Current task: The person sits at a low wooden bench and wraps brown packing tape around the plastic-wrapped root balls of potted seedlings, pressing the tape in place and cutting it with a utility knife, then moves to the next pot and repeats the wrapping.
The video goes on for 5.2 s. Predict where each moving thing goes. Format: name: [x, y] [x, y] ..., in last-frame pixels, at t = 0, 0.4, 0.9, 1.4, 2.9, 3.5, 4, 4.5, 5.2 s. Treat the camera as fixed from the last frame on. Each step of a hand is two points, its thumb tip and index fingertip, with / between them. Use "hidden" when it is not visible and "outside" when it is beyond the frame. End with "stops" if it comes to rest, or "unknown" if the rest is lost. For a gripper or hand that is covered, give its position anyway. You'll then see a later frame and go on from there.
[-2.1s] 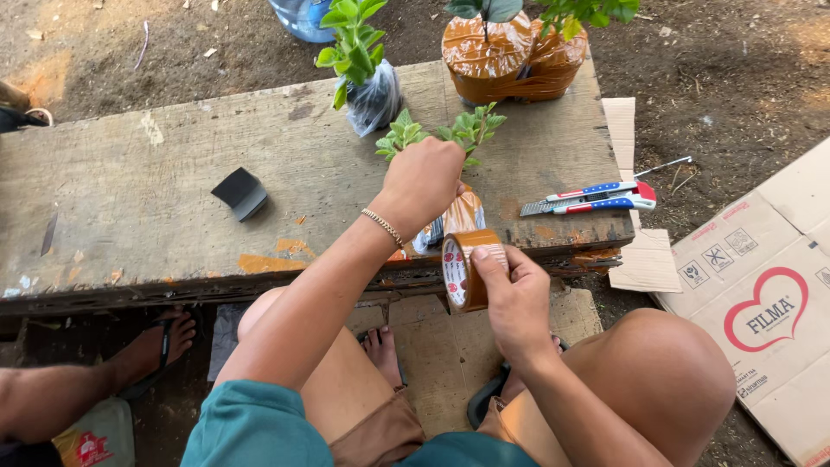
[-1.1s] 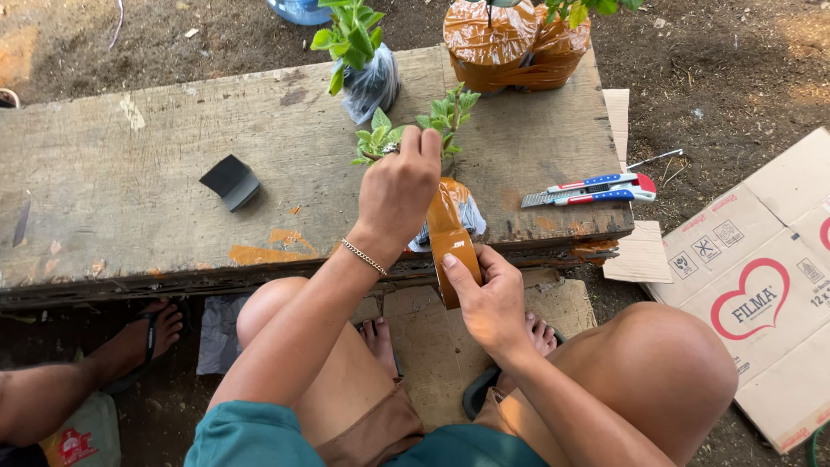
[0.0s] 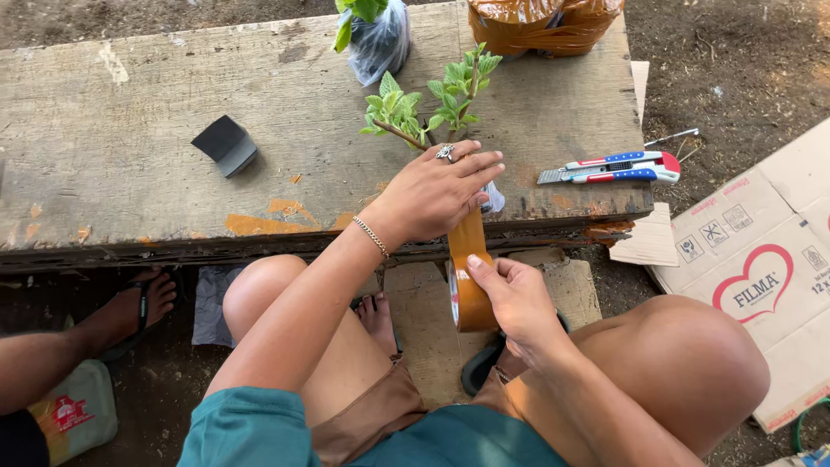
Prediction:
roll of brown packing tape: [473, 297] [473, 307] [475, 306] [480, 300] [491, 314] [492, 305] [483, 317] [475, 312] [479, 343]
red, white and blue utility knife: [612, 167] [612, 167] [612, 167] [612, 167] [591, 222] [547, 264] [631, 199] [576, 145] [588, 157]
left hand: [485, 201]/[500, 168] [481, 200]/[499, 156] [461, 253]/[428, 220] [476, 285]/[463, 255] [497, 307]/[486, 272] [499, 289]/[488, 264] [492, 288]/[491, 274] [481, 286]/[485, 275] [499, 332]/[504, 322]
right hand: [475, 261]/[465, 276] [475, 267]/[463, 283] [482, 285]/[468, 283] [480, 203]/[522, 161] [602, 235]/[599, 215] [530, 277]/[528, 264] [613, 200]/[607, 194] [565, 155]/[556, 115] [473, 240]/[471, 163]

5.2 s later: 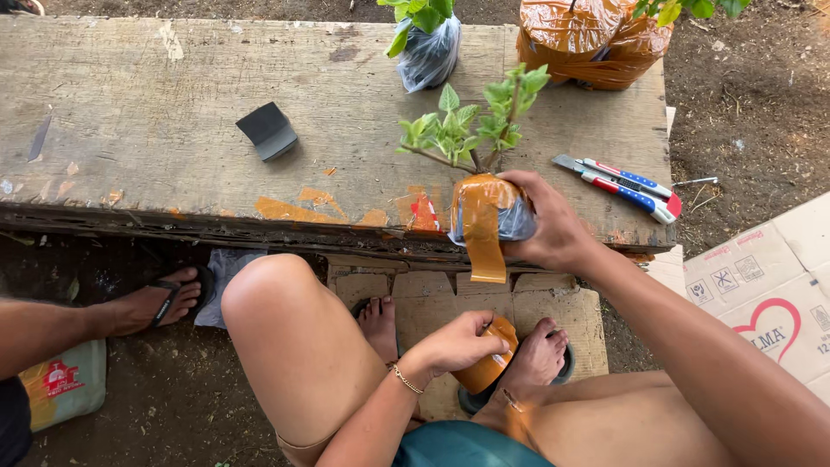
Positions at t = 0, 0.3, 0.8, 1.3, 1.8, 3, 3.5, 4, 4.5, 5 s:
roll of brown packing tape: [486, 357] [497, 366] [473, 351] [482, 375] [495, 365] [487, 240] [477, 297] [492, 266] stops
forked seedling with taped root ball: [490, 210] [504, 211] [475, 248] [479, 216] [482, 193] [496, 182] stops
left hand: [508, 348]/[513, 339] [518, 355]/[522, 347] [483, 346]/[482, 329] [494, 370]/[491, 347] [498, 373]/[496, 352] [488, 189]/[488, 190] [473, 214]/[467, 206] [488, 177]/[481, 171] [485, 178]/[479, 168] [496, 162]/[503, 149]
right hand: [495, 252]/[504, 177] [510, 251]/[522, 174] [496, 291]/[459, 213] [497, 250]/[450, 196] [478, 233]/[462, 172] [496, 299]/[514, 271] [455, 316]/[471, 303] [476, 275]/[483, 273] [475, 273]/[484, 277] [483, 271]/[488, 273]

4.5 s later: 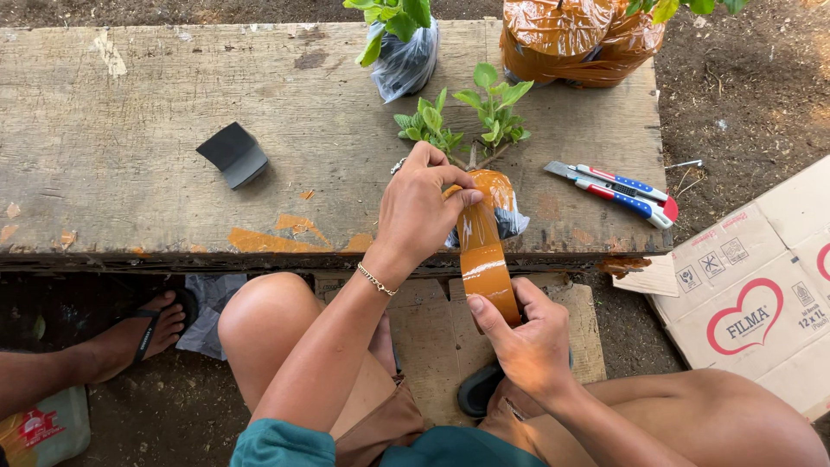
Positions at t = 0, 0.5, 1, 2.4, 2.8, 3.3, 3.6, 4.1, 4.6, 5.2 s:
roll of brown packing tape: [489, 288] [492, 285] [512, 297] [508, 334] [499, 331] [498, 349] [499, 347] [503, 346] [504, 332] [482, 335]
forked seedling with taped root ball: [490, 205] [490, 205] [505, 209] [479, 217] [475, 214] [486, 213] stops
red, white and blue utility knife: [613, 192] [613, 192] [613, 192] [613, 192] [613, 192] [613, 192] [606, 180] [596, 288] [573, 299] [577, 213]
left hand: [476, 197]/[469, 186] [489, 187]/[496, 173] [540, 229]/[533, 221] [506, 315]/[484, 283] [502, 305]/[495, 283] [506, 330]/[501, 305] [508, 338]/[491, 295] [512, 339]/[498, 302] [508, 317]/[497, 289] [486, 305]/[486, 295]
right hand: [473, 300]/[482, 301] [480, 296]/[485, 295] [517, 306]/[507, 299] [501, 273]/[501, 215] [454, 217]/[440, 176] [520, 188]/[529, 185] [593, 196]/[600, 160] [608, 307]/[570, 278] [548, 311]/[525, 279] [591, 249]/[599, 195]

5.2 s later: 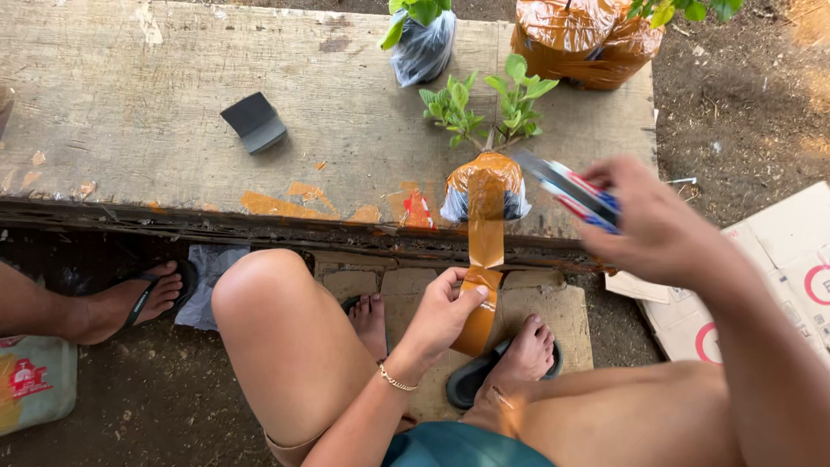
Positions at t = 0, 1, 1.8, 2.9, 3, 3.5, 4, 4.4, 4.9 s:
roll of brown packing tape: [476, 315] [477, 316] [360, 353] [388, 304] [389, 304] [386, 308] [389, 313] [404, 314] [405, 313]
forked seedling with taped root ball: [486, 188] [485, 188] [536, 237] [630, 192] [631, 191] [637, 199] [643, 191] stops
red, white and blue utility knife: [573, 193] [405, 192] stops
left hand: [481, 286]/[482, 278] [484, 290]/[484, 279] [376, 344]/[389, 323] [408, 288]/[407, 274] [409, 290]/[408, 275] [408, 291]/[402, 281] [407, 299]/[404, 286] [421, 302]/[419, 289] [424, 299]/[420, 287]
right hand: [585, 228]/[595, 179] [469, 183]/[544, 145] [525, 258]/[570, 204] [618, 196]/[684, 153] [614, 205]/[689, 145] [628, 267]/[688, 175] [596, 270]/[642, 205] [614, 275]/[645, 235] [644, 280]/[663, 222]

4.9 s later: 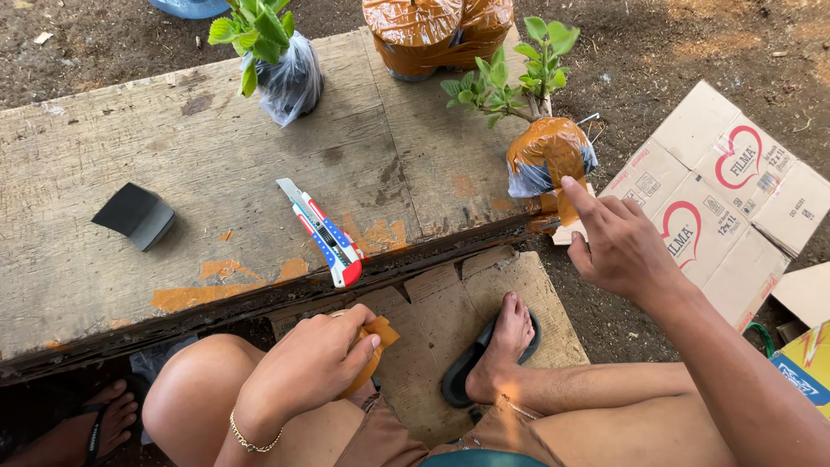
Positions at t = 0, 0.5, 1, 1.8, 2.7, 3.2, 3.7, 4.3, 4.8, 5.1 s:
roll of brown packing tape: [364, 358] [365, 360] [358, 359] [356, 355] [200, 146] [195, 214] [265, 157] [199, 151] [178, 160] [170, 169]
red, white and blue utility knife: [323, 233] [323, 233] [323, 233] [323, 233] [338, 232] [442, 172] stops
leafy seedling in plastic wrap: [283, 71] [283, 71] [283, 71] [283, 71] [283, 71] [283, 71] [268, 60] [303, 147] [332, 168] [332, 168]
left hand: [377, 338]/[372, 324] [377, 341]/[369, 328] [368, 342]/[360, 331] [370, 345]/[359, 335] [129, 146]/[126, 120] [175, 214]/[149, 184] [254, 148]/[231, 124] [184, 143]/[152, 124] [149, 153]/[122, 132] [137, 166]/[111, 144]
right hand: [578, 236]/[574, 178] [551, 256]/[545, 192] [541, 251]/[546, 202] [519, 314]/[527, 305] [349, 238]/[332, 174] [392, 162]/[382, 87] [200, 102]/outside [296, 198]/[248, 117] [364, 130]/[368, 107] [393, 272]/[383, 252]

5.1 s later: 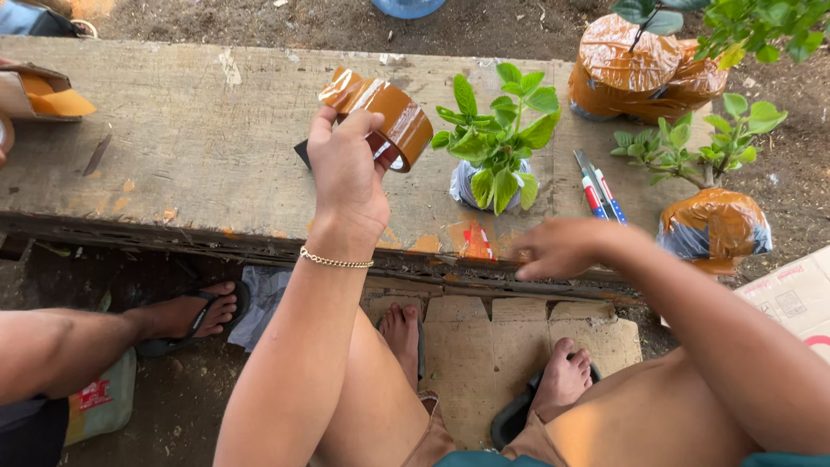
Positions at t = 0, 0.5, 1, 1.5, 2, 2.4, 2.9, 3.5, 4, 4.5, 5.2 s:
roll of brown packing tape: [390, 126] [412, 128] [396, 128] [394, 144] [440, 289] [504, 291] [554, 273] [538, 274] [586, 254] [591, 248] [587, 246]
leafy seedling in plastic wrap: [493, 171] [489, 159] [493, 139] [500, 161] [508, 200] stops
left hand: [373, 115]/[359, 93] [395, 113]/[382, 94] [376, 117]/[364, 95] [372, 128]/[363, 109] [429, 295]/[404, 277] [494, 301]/[466, 278] [511, 269]/[506, 263] [497, 253]/[497, 252] [463, 240]/[459, 246] [468, 219]/[465, 228] [463, 207]/[460, 216]
right hand: [512, 281]/[503, 261] [451, 221]/[500, 191] [450, 170]/[503, 99] [457, 181]/[510, 95] [490, 222]/[542, 141] [529, 242]/[538, 226] [567, 310]/[564, 264] [552, 270]/[543, 273] [571, 236]/[578, 237] [567, 210]/[546, 189] [569, 199]/[541, 166]

